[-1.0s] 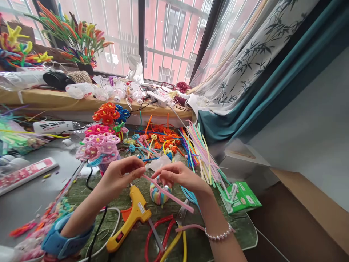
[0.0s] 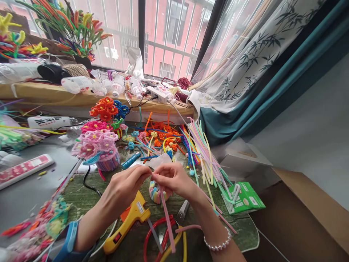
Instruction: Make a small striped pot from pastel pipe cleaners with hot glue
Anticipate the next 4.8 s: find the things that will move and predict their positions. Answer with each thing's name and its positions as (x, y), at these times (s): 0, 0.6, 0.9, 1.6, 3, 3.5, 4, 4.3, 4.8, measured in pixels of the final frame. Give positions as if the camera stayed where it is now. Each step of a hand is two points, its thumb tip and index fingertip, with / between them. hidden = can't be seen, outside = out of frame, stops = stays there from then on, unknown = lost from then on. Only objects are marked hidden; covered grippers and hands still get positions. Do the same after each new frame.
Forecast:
pink pipe cleaner: (166, 213) (172, 207) (165, 210) (149, 211) (155, 172) (157, 177) (158, 184) (160, 184) (147, 167)
left hand: (148, 175)/(151, 176) (148, 180)/(153, 178) (147, 181)/(154, 177) (146, 180)/(150, 174) (153, 178)/(157, 175) (153, 178)/(157, 178) (155, 183)/(158, 186) (156, 183)/(161, 183) (153, 176)/(158, 174)
right hand: (152, 176)/(152, 182) (152, 181)/(155, 183) (151, 178)/(154, 182) (150, 175)/(151, 181) (157, 169)/(157, 171) (157, 176)/(158, 179) (159, 188)/(160, 190) (160, 187)/(160, 189) (156, 175)/(155, 177)

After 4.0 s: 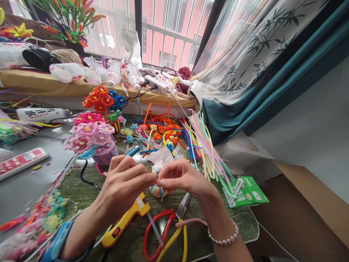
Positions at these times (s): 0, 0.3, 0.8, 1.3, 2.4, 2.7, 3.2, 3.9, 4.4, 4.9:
pink pipe cleaner: (157, 180) (159, 181) (144, 163) (152, 166) (153, 168) (151, 167) (155, 172) (151, 169) (124, 154) (132, 157)
left hand: (154, 179)/(156, 182) (155, 179)/(160, 179) (151, 171)/(157, 170) (152, 171)/(157, 168) (150, 172)/(155, 170) (149, 171)/(153, 171) (150, 173)/(157, 174) (150, 171)/(152, 173) (150, 170)/(152, 170) (146, 170)/(146, 171)
right hand: (158, 185)/(158, 187) (159, 184)/(159, 186) (154, 171)/(154, 172) (156, 170)/(156, 171) (154, 169)/(155, 170) (151, 168)/(153, 169) (156, 174)/(157, 174) (153, 171)/(155, 172) (153, 169)/(155, 170) (156, 171)/(155, 177)

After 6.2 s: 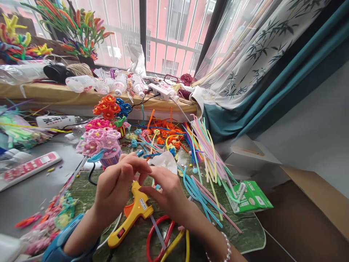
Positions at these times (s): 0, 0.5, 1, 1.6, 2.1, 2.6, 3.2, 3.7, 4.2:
pink pipe cleaner: (148, 172) (153, 157) (159, 167) (161, 171) (159, 164) (161, 170) (159, 164) (160, 173) (159, 164)
left hand: (132, 168)/(149, 175) (154, 163)/(156, 164) (156, 170)/(154, 178) (160, 170)/(159, 174) (158, 169)/(161, 169) (158, 169)/(163, 171) (156, 169)/(159, 168) (158, 169)/(159, 173) (157, 170)/(158, 171)
right hand: (140, 189)/(139, 176) (152, 173)/(148, 172) (162, 170)/(164, 171) (160, 175)/(161, 178) (161, 165)/(159, 169) (161, 174)/(161, 176) (162, 164)/(160, 167) (159, 178)/(162, 181) (161, 163)/(160, 167)

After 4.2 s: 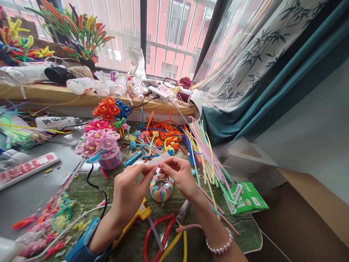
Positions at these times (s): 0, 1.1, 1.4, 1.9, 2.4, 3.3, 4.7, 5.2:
pink pipe cleaner: (157, 165) (157, 165) (158, 171) (156, 168) (157, 167) (159, 168) (145, 165) (150, 160)
yellow hot glue gun: (140, 215) (140, 215) (140, 215) (140, 215) (140, 215) (140, 215) (137, 208) (128, 209)
left hand: (155, 171)/(156, 172) (154, 170)/(157, 170) (151, 167)/(155, 170) (153, 168)/(155, 170) (152, 168)/(154, 168) (154, 170)/(159, 169) (133, 221)/(129, 207) unknown

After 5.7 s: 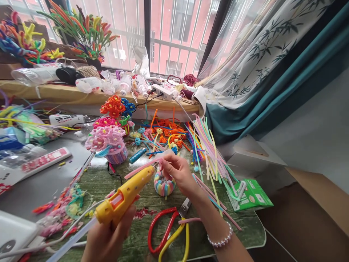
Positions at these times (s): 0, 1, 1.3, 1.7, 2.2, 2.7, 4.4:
left hand: (131, 204)/(136, 202) (131, 205)/(134, 201) (131, 204)/(133, 203) (131, 204)/(133, 203) (131, 206)/(133, 204) (130, 209)/(132, 205) (132, 212)/(133, 210)

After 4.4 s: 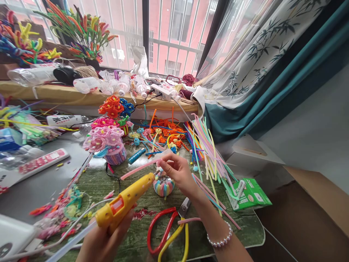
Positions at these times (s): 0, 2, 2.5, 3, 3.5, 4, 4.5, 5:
pink pipe cleaner: (142, 168) (153, 187) (156, 188) (158, 190) (160, 172) (159, 167) (157, 167) (154, 168)
yellow hot glue gun: (123, 205) (139, 207) stops
left hand: (131, 213)/(132, 211) (125, 199)/(143, 189) (139, 183)/(144, 186) (146, 183)/(150, 185) (154, 178)/(152, 181) (158, 172)/(155, 179) (159, 171)/(156, 174) (157, 173)/(154, 174)
right hand: (160, 163)/(160, 166) (164, 184)/(156, 182) (167, 185)/(158, 185) (167, 189)/(159, 188) (159, 177)/(162, 179) (158, 170)/(162, 176) (156, 170)/(159, 179) (154, 174)/(156, 178)

